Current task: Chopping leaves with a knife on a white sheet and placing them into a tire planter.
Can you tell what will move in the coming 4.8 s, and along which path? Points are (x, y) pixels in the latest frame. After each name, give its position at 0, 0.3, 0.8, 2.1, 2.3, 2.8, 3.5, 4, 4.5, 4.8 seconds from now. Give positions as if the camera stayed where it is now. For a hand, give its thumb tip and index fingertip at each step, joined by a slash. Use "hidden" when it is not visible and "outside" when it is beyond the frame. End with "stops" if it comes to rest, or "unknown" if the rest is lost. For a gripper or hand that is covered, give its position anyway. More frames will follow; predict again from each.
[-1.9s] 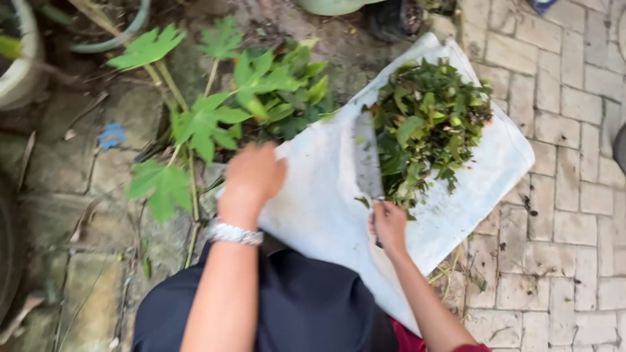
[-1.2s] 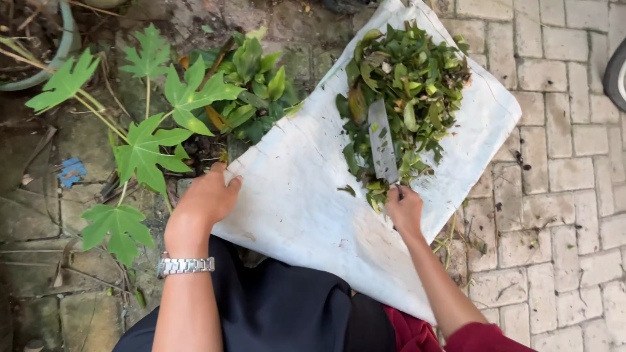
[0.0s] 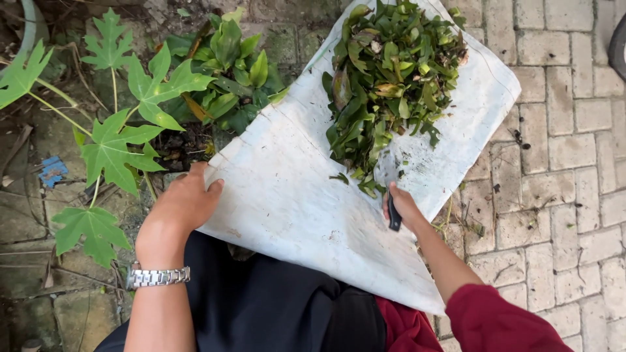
black-handled cleaver knife: (389, 176) (379, 158) (388, 160) (397, 151) (373, 146) (237, 146) outside outside outside outside
clump of chopped leaves with pale scraps: hidden hidden hidden (387, 94) (348, 83) (85, 56) outside hidden hidden hidden
left hand: (218, 182)/(199, 163) (217, 185)/(198, 164) (216, 185)/(197, 165) (192, 178)/(159, 139) (109, 184)/(60, 144) outside outside outside outside outside
right hand: (393, 180)/(386, 201) (382, 155)/(377, 175) (392, 161)/(384, 181) (408, 160)/(402, 191) (387, 157)/(388, 191) (266, 150)/(304, 197) outside outside outside outside

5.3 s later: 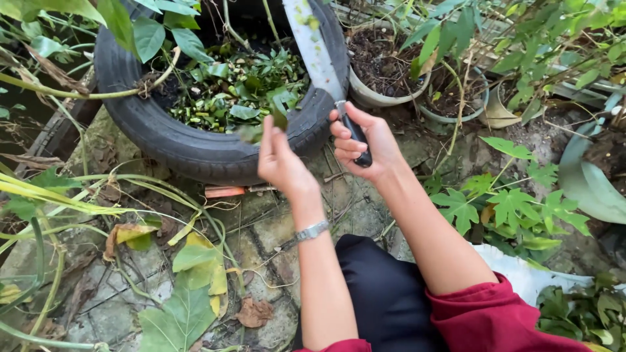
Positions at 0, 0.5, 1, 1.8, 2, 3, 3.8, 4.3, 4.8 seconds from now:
black-handled cleaver knife: (324, 73) (359, 63) (474, 181) (509, 331) (513, 336) outside outside outside outside
left hand: (279, 127)/(269, 114) (270, 85)/(235, 46) (395, 111)/(384, 106) (498, 210)/(499, 207) (498, 210)/(499, 209) (516, 262)/(502, 248) (519, 263)/(504, 248) stops
right hand: (350, 103)/(338, 116) (381, 103)/(370, 114) (499, 231)/(478, 240) outside outside outside outside outside outside

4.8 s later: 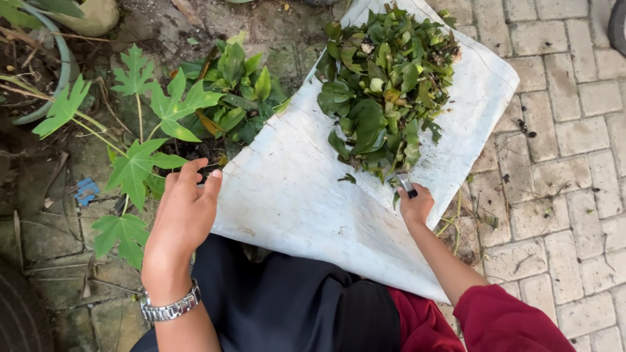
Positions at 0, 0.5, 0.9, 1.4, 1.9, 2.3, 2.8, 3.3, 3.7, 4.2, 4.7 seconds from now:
black-handled cleaver knife: (402, 178) (415, 169) (415, 149) (387, 128) (253, 123) (20, 235) outside outside (366, 116) (349, 167) (369, 136)
clump of chopped leaves and stems: hidden (401, 135) (409, 120) (376, 101) (199, 97) outside hidden hidden hidden hidden hidden
left hand: (218, 173)/(202, 160) (217, 173)/(200, 157) (220, 170)/(202, 153) (72, 160)/(61, 141) outside outside outside outside outside (199, 176)/(184, 155) (204, 177)/(187, 160)
right hand: (399, 188)/(410, 184) (413, 190)/(423, 186) (420, 183)/(429, 179) (412, 166)/(424, 153) (314, 158)/(318, 124) (97, 231)/(81, 198) outside (10, 231)/(86, 222) (408, 156)/(415, 167) (372, 195)/(372, 202) (382, 166)/(378, 177)

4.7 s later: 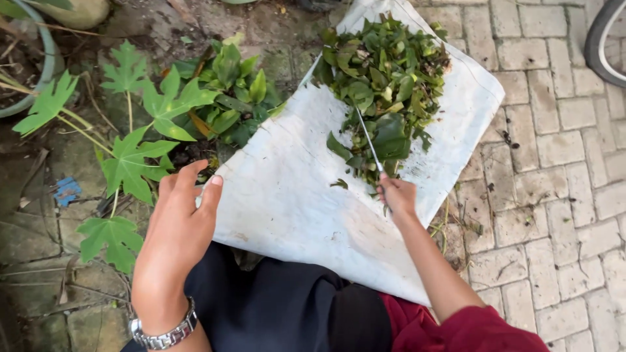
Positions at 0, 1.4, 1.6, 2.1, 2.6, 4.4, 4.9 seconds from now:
black-handled cleaver knife: (371, 147) hidden hidden (406, 152) (401, 137) (385, 135) (358, 125)
clump of chopped leaves and stems: hidden hidden hidden hidden hidden (371, 102) (331, 91)
left hand: (218, 180)/(200, 162) (222, 191)/(204, 174) stops
right hand: (382, 177)/(377, 186) (392, 154)/(397, 149) (395, 156)/(400, 151) (402, 157)/(411, 160) (400, 144)/(408, 143) (400, 167)/(411, 162) (388, 163)/(400, 152)

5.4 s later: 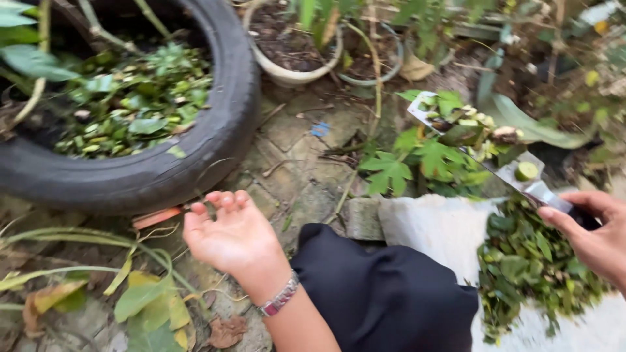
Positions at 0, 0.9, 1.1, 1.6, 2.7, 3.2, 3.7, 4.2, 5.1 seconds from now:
black-handled cleaver knife: (509, 168) (180, 18) (175, 12) (317, 85) (531, 339) (508, 321) (511, 294) (520, 305) (548, 314)
clump of chopped leaves and stems: (474, 132) (167, 14) hidden hidden hidden hidden hidden hidden hidden
left hand: (187, 214)/(198, 209) (181, 207)/(189, 200) (177, 200)/(188, 198) (189, 178)/(195, 170) (430, 217)/(422, 197) (427, 219)/(414, 204) (433, 220)/(419, 205) (436, 218)/(421, 202) (446, 209)/(433, 191)
right hand: (510, 194)/(519, 193) (212, 21)/(238, 23) (208, 11)/(232, 30) (359, 107)/(360, 127) outside (513, 332)/(494, 333) (516, 299)/(498, 305) (527, 313)/(507, 318) (559, 322)/(536, 331)

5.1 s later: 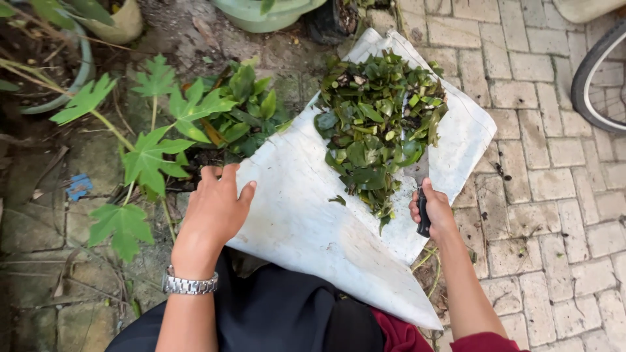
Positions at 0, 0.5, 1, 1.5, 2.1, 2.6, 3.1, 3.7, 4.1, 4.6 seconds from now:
black-handled cleaver knife: (419, 176) (381, 165) (296, 159) (117, 213) outside outside (91, 199) (367, 140) (342, 116) (353, 126)
clump of chopped leaves and stems: (413, 132) (368, 111) (247, 97) outside outside hidden hidden hidden hidden hidden
left hand: (252, 184)/(234, 165) (208, 168)/(195, 148) (40, 202)/(36, 181) outside outside outside outside (247, 170)/(225, 139) (245, 174)/(225, 156) (250, 178)/(234, 165)
right hand: (429, 177)/(416, 198) (396, 178)/(391, 206) (318, 169)/(325, 203) (142, 212)/(182, 243) outside outside (163, 217)/(184, 229) (374, 176)/(367, 185) (340, 144)/(336, 155) (346, 150)/(343, 160)

